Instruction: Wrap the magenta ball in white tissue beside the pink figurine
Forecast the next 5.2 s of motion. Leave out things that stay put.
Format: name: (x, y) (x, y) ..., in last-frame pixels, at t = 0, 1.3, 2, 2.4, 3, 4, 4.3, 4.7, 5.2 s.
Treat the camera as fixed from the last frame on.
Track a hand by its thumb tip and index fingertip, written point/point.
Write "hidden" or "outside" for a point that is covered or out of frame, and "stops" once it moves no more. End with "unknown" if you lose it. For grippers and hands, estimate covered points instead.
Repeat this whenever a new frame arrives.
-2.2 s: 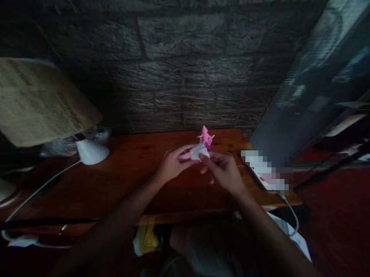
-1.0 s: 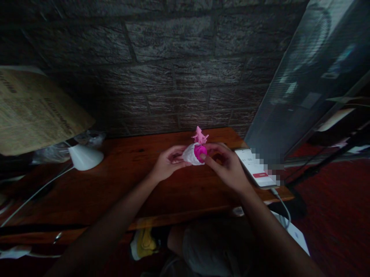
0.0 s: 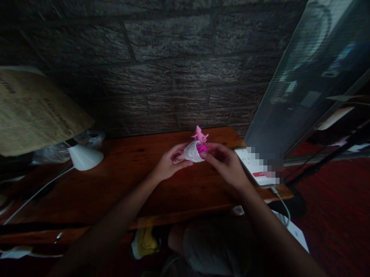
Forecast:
magenta flower-like ball in white tissue: (195, 152) (190, 148) (190, 149) (190, 150) (191, 149) (188, 151) stops
right hand: (201, 155)/(202, 148) (195, 161)/(195, 158) (193, 163)/(191, 159) (194, 163)/(191, 163) (193, 165)/(190, 160) (194, 165)/(196, 158) (195, 166)/(194, 159) (195, 167)/(192, 165) (194, 169)/(190, 165)

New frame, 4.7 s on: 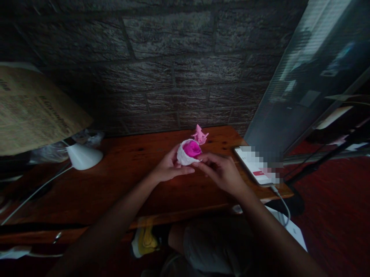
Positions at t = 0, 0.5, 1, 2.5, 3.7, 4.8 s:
magenta flower-like ball in white tissue: (189, 152) (187, 152) (188, 153) (190, 161) (192, 167) (195, 172)
left hand: (194, 171)/(193, 145) (193, 168)/(191, 146) (194, 169)/(192, 147) (194, 177)/(193, 153) (194, 184)/(197, 158) (195, 189)/(199, 167)
right hand: (195, 166)/(193, 164) (194, 168)/(190, 164) (208, 155)/(204, 154) (199, 157)/(193, 158) (198, 159)/(194, 159) (200, 163)/(193, 157)

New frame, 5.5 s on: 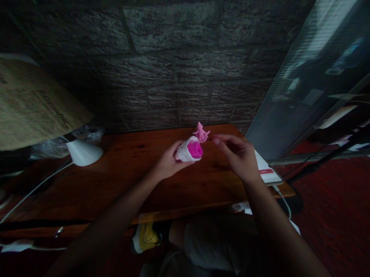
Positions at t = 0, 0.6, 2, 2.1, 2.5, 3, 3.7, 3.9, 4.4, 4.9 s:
left hand: (194, 162)/(190, 143) (187, 157)/(189, 139) (194, 162)/(193, 139) stops
right hand: (214, 142)/(210, 139) (194, 155)/(192, 153) (198, 152)/(195, 152) (197, 155)/(194, 153) (199, 157)/(196, 149) (198, 158)/(194, 152) (197, 159)/(192, 155) stops

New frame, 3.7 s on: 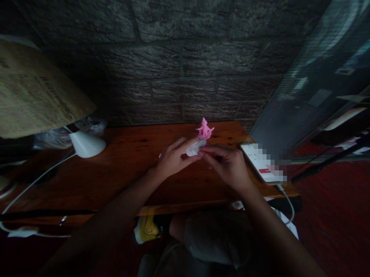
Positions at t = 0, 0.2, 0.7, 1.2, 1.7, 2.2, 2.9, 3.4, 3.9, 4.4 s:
magenta flower-like ball in white tissue: (195, 148) (195, 148) (194, 147) (195, 147) (195, 148) (196, 149) (198, 150) (197, 140) (198, 143) (192, 150)
left hand: (199, 157)/(201, 137) (199, 157)/(201, 137) (198, 156)/(199, 137) (199, 156)/(200, 137) (198, 156)/(201, 138) (196, 156)/(201, 139) (199, 158)/(201, 140) (196, 151)/(191, 134) (199, 164)/(197, 133) (201, 168)/(195, 140)
right hand: (202, 154)/(197, 151) (202, 154)/(198, 151) (201, 156)/(196, 148) (203, 155)/(196, 150) (198, 154)/(196, 150) (196, 153)/(193, 147) (198, 153)/(198, 142) (214, 146)/(221, 142) (208, 150)/(209, 140) (198, 161)/(197, 142)

